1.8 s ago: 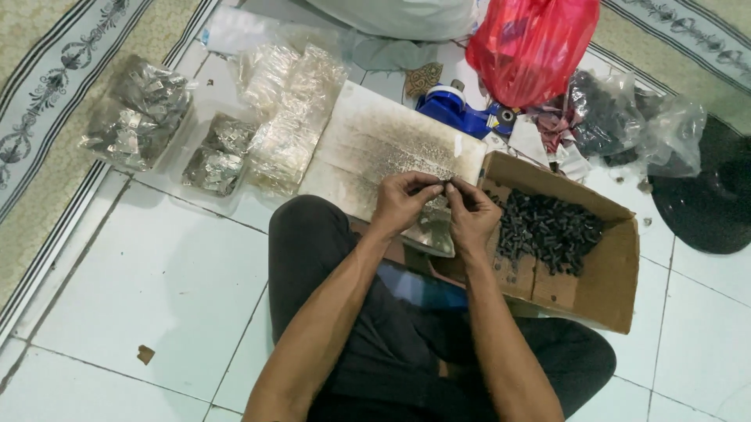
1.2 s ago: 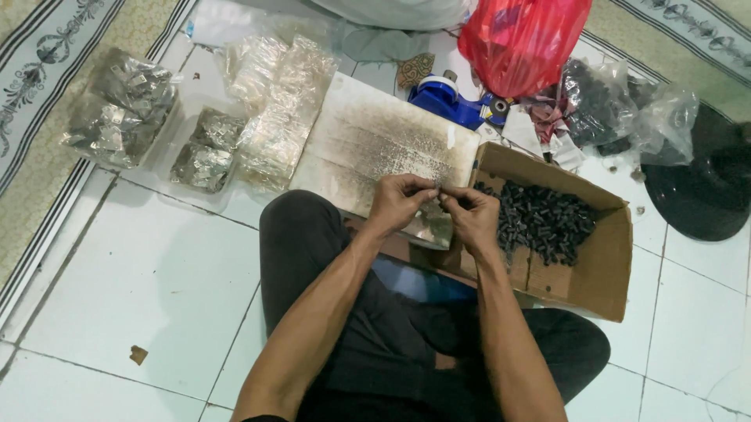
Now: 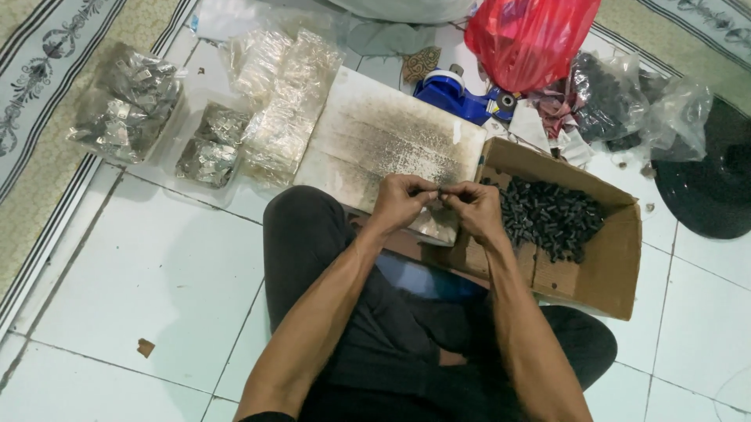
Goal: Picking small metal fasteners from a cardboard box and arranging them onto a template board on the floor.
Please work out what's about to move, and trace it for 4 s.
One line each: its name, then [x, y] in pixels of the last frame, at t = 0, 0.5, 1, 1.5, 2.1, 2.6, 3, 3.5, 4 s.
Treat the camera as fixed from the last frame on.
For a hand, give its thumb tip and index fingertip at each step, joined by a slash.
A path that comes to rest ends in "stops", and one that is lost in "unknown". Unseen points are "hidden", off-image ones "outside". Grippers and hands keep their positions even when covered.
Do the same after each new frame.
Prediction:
small black metal fastener: [441, 190] [436, 181] [410, 168] [361, 151] [358, 144] [354, 147] [356, 144] [363, 137] [363, 137]
left hand: [434, 196]/[437, 187] [429, 188]/[430, 180] [405, 172]/[409, 164] [364, 173]/[339, 141] [366, 174]/[340, 145] [369, 176]/[342, 147] [369, 176]/[342, 147] [373, 176]/[346, 146] [473, 211]/[481, 199]
right hand: [446, 198]/[442, 189] [439, 188]/[441, 177] [410, 170]/[415, 163] [368, 151]/[366, 140] [364, 150]/[359, 136] [361, 154]/[355, 142] [363, 153]/[354, 135] [372, 155]/[372, 131] [539, 217]/[545, 207]

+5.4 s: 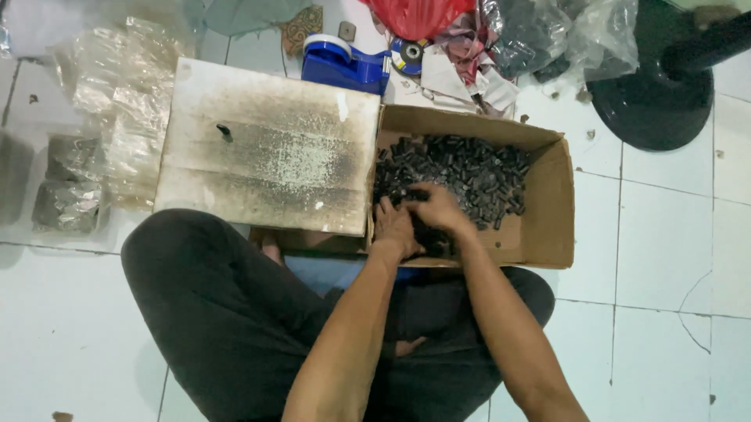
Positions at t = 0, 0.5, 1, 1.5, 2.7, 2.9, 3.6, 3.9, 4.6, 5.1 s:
small black metal fastener: hidden hidden hidden hidden [431, 192] [394, 188] [316, 192] [316, 195] [296, 184] [219, 154]
left hand: [422, 251]/[401, 209] [416, 245]/[399, 203] [399, 224]/[397, 210] [412, 213]/[410, 216] [385, 177]/[384, 178] [347, 180]/[348, 179] [310, 191]/[311, 184] [313, 198]/[311, 189] [287, 186]/[285, 183] [229, 183]/[200, 165]
right hand: [409, 205]/[412, 191] [430, 187]/[448, 161] [427, 228]/[424, 207] [452, 202]/[455, 195] [429, 196]/[434, 190] [393, 193]/[398, 185] [324, 196]/[326, 188] [326, 201]/[320, 195] [305, 189]/[306, 178] [233, 156]/[229, 125]

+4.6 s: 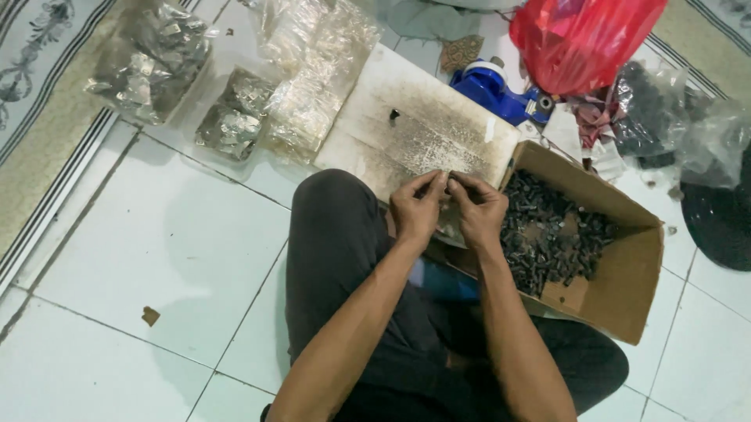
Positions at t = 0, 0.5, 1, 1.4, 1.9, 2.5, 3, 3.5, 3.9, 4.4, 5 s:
small black metal fastener: [448, 177] [392, 131] [385, 125] [386, 124] [386, 122] [400, 124] stops
left hand: [445, 177]/[439, 173] [392, 159]/[368, 136] [394, 152]/[370, 132] [396, 151]/[375, 133] [396, 148]/[371, 130] [493, 209]/[507, 204] [516, 244]/[508, 226] [516, 220]/[508, 217] [506, 216]/[498, 218] [538, 212]/[531, 219] [489, 210]/[486, 203]
right hand: [450, 184]/[454, 174] [398, 137]/[410, 110] [392, 130]/[403, 104] [393, 132]/[398, 107] [391, 130]/[398, 106] [539, 217]/[545, 211] [525, 233]/[526, 226] [528, 241]/[529, 234] [533, 228]/[534, 226] [526, 239]/[530, 236] [519, 222]/[525, 217]

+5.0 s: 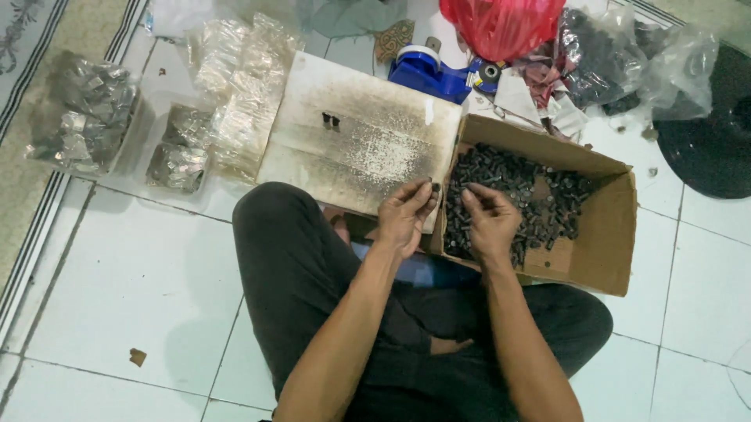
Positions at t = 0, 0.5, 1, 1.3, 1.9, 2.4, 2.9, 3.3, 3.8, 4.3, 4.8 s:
small black metal fastener: [435, 188] [435, 193] [433, 193] [432, 200] [409, 179] [354, 145] [340, 135] [340, 135] [343, 126] stops
left hand: [428, 188]/[426, 182] [429, 196]/[424, 188] [426, 199]/[421, 191] [428, 202]/[422, 195] [405, 184]/[393, 178] [350, 164]/[341, 152] [342, 154]/[336, 146] [341, 155]/[336, 148] [377, 166]/[374, 160] [480, 224]/[472, 199] [461, 219]/[461, 208]
right hand: [466, 195]/[472, 188] [444, 195]/[447, 187] [437, 200]/[438, 193] [438, 208]/[432, 199] [410, 187]/[412, 179] [356, 154]/[360, 130] [348, 149]/[356, 113] [348, 151]/[356, 114] [427, 155]/[433, 134] [501, 207]/[503, 203] [491, 214]/[490, 207]

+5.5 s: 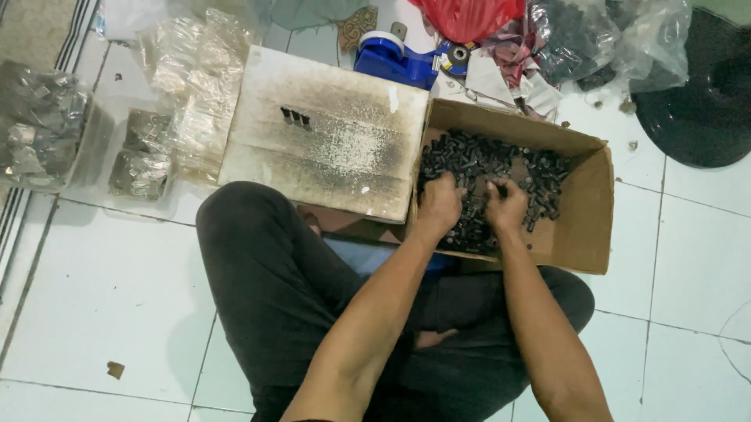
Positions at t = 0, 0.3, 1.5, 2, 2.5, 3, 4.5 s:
small black metal fastener: hidden [476, 168] [401, 174] [399, 178] [394, 182] [358, 167] [274, 141]
left hand: [460, 189]/[449, 194] [472, 172]/[472, 178] [386, 179]/[384, 170] [383, 186]/[380, 177] [379, 185]/[380, 177] [342, 174]/[335, 168] [246, 164]/[247, 156]
right hand: [491, 184]/[495, 183] [493, 181]/[495, 177] [402, 181]/[409, 174] [401, 185]/[402, 179] [397, 190]/[393, 182] [355, 175]/[358, 164] [269, 140]/[273, 135]

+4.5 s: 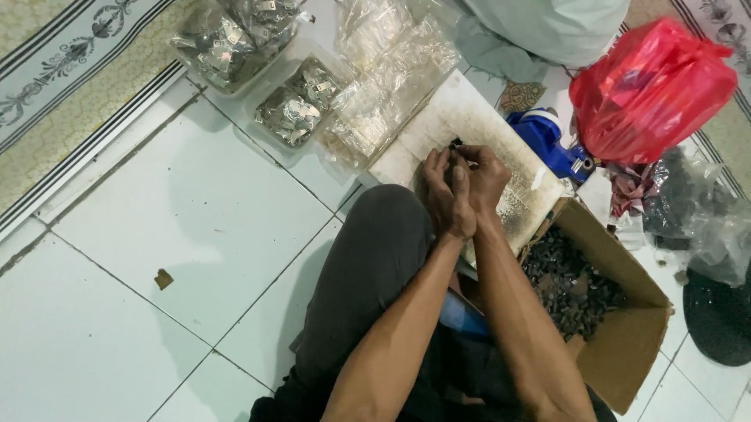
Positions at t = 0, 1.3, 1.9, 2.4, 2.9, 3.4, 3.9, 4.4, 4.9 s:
small black metal fastener: hidden hidden hidden hidden [571, 268] [589, 249] [585, 261] [563, 237] [568, 254]
left hand: [461, 167]/[434, 152] [522, 222]/[513, 201] [536, 285]/[531, 275] [538, 285]/[537, 280] [572, 268]/[567, 268] [591, 247]/[583, 251] [588, 268]/[584, 259] [565, 236]/[558, 241] [571, 255]/[561, 252]
right hand: [456, 148]/[462, 146] [567, 240]/[574, 239] [530, 290]/[532, 281] [533, 287]/[533, 280] [559, 281]/[566, 274] [563, 282]/[570, 279] [575, 267]/[569, 268] [603, 286]/[593, 289] [539, 272]/[542, 265]

